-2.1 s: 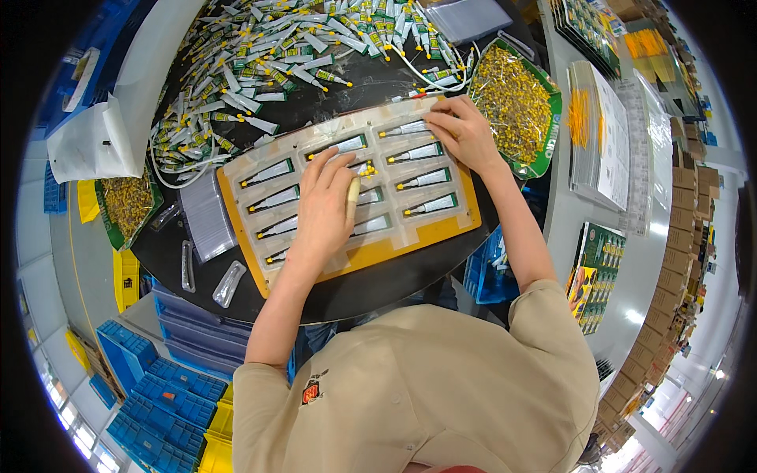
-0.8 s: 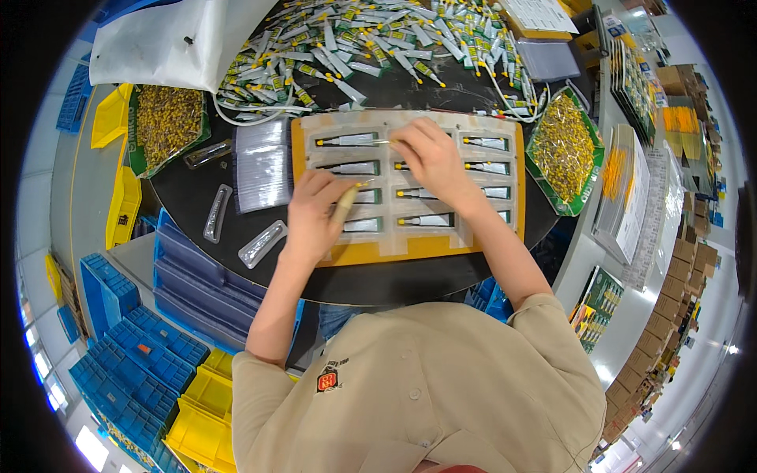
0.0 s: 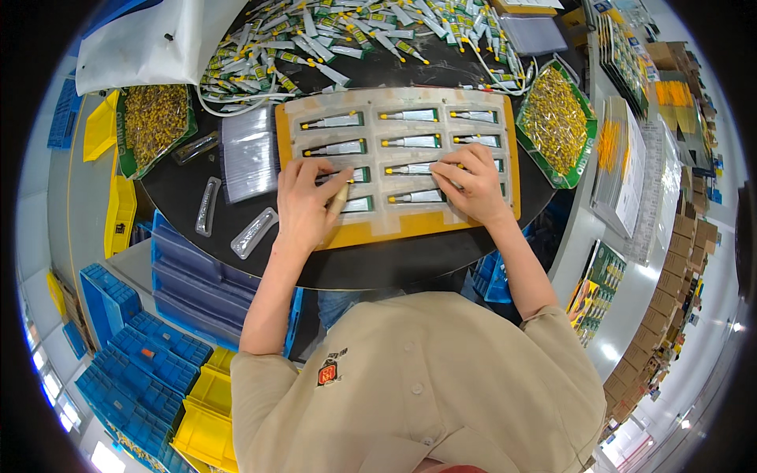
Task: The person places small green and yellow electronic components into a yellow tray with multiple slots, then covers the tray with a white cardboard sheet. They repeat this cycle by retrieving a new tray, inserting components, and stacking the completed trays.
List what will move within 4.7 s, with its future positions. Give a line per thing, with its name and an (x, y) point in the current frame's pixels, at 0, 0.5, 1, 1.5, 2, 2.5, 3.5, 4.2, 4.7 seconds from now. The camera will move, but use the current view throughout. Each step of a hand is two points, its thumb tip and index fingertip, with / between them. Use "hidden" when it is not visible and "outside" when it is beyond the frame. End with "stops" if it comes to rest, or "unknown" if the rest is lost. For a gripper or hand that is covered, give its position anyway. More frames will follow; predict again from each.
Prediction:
round black rotary table: (378, 77) (378, 77) (378, 77) (378, 77) (378, 77) (378, 77) (378, 77) (378, 77) (369, 63)
white printed cardboard sheet: (625, 168) (625, 168) (625, 168) (625, 168) (625, 168) (625, 168) (633, 149) (406, 187) (402, 185)
left hand: (339, 189)/(349, 173) (340, 218)/(353, 197) (344, 182)/(337, 146) (376, 181)/(374, 138) (393, 227)/(407, 188) (455, 147)/(470, 116) (342, 224)/(335, 191) (381, 159)/(371, 117) (374, 152)/(368, 114)
right hand: (440, 177)/(439, 172) (489, 172)/(489, 165) (385, 130)/(382, 121) (431, 113)/(430, 106) (489, 190)/(493, 177) (533, 171)/(538, 147) (640, 192)/(644, 178) (521, 219)/(519, 207) (551, 166)/(543, 160)

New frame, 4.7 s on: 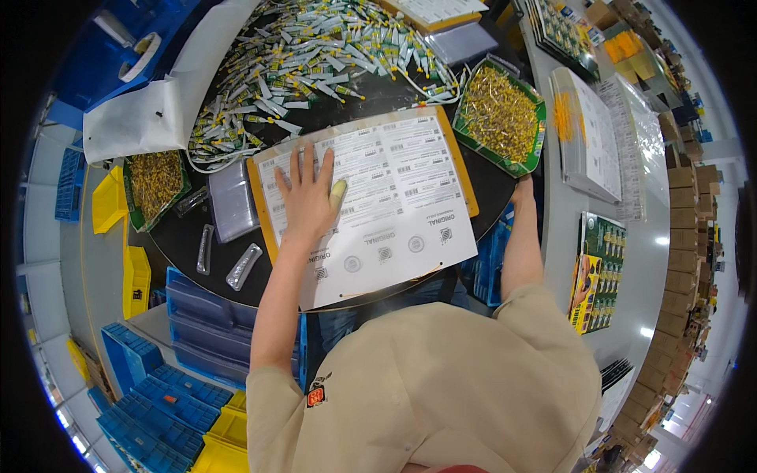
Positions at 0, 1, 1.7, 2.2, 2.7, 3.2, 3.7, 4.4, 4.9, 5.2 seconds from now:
yellow slotted tray: (362, 181) (423, 140) (421, 2) stops
yellow slotted tray: hidden (178, 174) (360, 184) stops
white printed cardboard sheet: (369, 207) (435, 151) outside stops
white printed cardboard sheet: hidden (159, 179) (365, 204) (579, 152) (593, 277) (603, 262) stops
small stack of clear plastic blisters: hidden hidden (253, 242) (233, 235) (228, 250) (379, 229) (300, 223) (317, 256) (317, 252) (348, 204)
left hand: (339, 183)/(327, 152) (338, 305)/(341, 295) (285, 293)/(292, 303) (234, 247)/(226, 238) (223, 261)/(217, 253) (378, 235)/(376, 225) (291, 208)/(289, 216) (309, 248)/(307, 248) (319, 237)/(316, 242) (346, 193)/(342, 199)
right hand: (521, 158)/(512, 156) (458, 142)/(460, 119) (330, 206)/(303, 201) (633, 240)/(639, 237) (600, 325)/(602, 333) (398, 240)/(395, 221) (297, 172)/(297, 166) (315, 210)/(311, 204) (329, 227)/(323, 217) (366, 143)/(359, 133)

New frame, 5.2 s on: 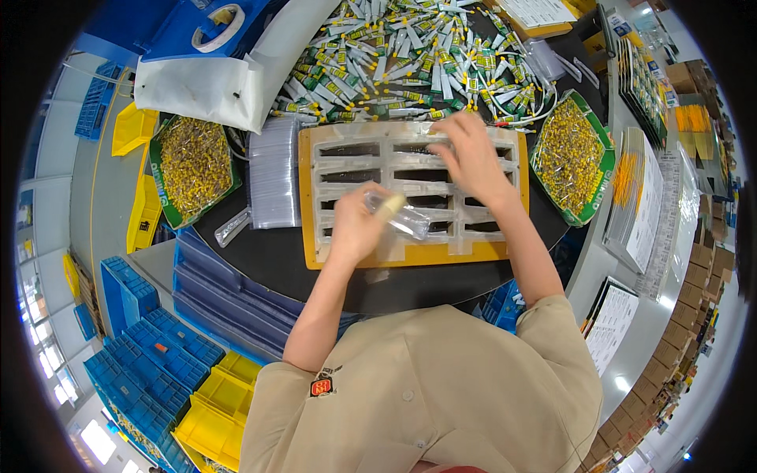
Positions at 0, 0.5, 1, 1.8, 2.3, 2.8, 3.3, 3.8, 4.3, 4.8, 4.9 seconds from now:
small stack of clear plastic blisters: (400, 215) (416, 265) (445, 229) (484, 265) (392, 266) (274, 264) stops
green and white tube with yellow cap: hidden hidden hidden hidden hidden (505, 103) (493, 152) stops
green and white tube with yellow cap: hidden hidden hidden hidden hidden hidden (473, 77) (421, 148) stops
green and white tube with yellow cap: hidden hidden hidden hidden hidden hidden hidden hidden hidden (345, 117) (362, 175)
left hand: (400, 203)/(393, 206) (412, 239)/(405, 241) (439, 210)/(429, 214) (471, 244)/(463, 245) (292, 271)/(293, 252) (291, 156)/(280, 146) (335, 168)/(335, 157) (356, 219)/(363, 207) (335, 87)/(345, 76) (332, 131)/(343, 115) (344, 180)/(354, 164)
right hand: (435, 155)/(431, 141) (428, 207)/(427, 190) (454, 220)/(453, 208) (490, 207)/(488, 194) (491, 175)/(490, 169) (495, 111)/(494, 100) (466, 84)/(474, 74) (449, 160)/(436, 151) (393, 124)/(388, 116) (398, 89)/(397, 82) (383, 122)/(380, 113)

